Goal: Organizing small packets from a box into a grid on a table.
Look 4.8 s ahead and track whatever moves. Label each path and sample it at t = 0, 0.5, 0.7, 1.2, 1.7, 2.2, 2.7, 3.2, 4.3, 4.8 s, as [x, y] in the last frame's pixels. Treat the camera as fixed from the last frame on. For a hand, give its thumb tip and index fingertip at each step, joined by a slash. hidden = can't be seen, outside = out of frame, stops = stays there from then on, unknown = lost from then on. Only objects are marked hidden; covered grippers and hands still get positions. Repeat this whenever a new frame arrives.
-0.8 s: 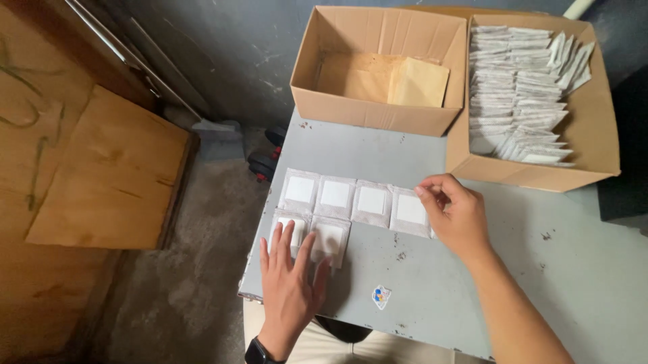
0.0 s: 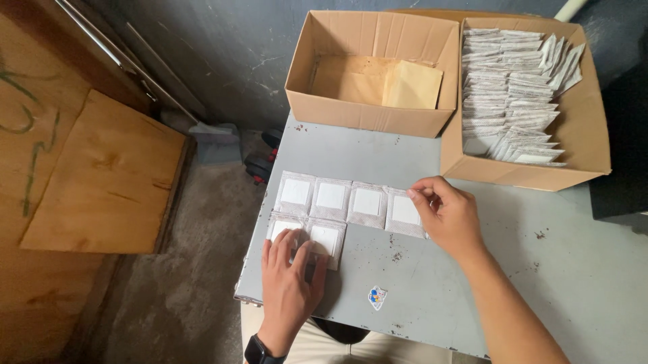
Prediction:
small bunch of white packets: [477, 146] [477, 146] [477, 146] [477, 146] [477, 146] [488, 134] [429, 165] [434, 168] [408, 184] [408, 190]
left hand: [322, 258]/[314, 247] [328, 258]/[314, 247] [328, 258]/[315, 247] [332, 252]/[330, 247] [465, 142]/[468, 132] [474, 132]/[474, 132] [411, 151]/[417, 146] [411, 183]/[410, 174] [392, 164]/[395, 171] [400, 168]/[398, 172]
right hand: [414, 193]/[417, 193] [411, 194]/[417, 195] [411, 193]/[417, 195] [412, 192]/[416, 198] [427, 187]/[426, 193] [429, 188]/[428, 196] [434, 181]/[435, 172] [423, 182]/[429, 177] [411, 193]/[410, 196] [418, 188]/[418, 179]

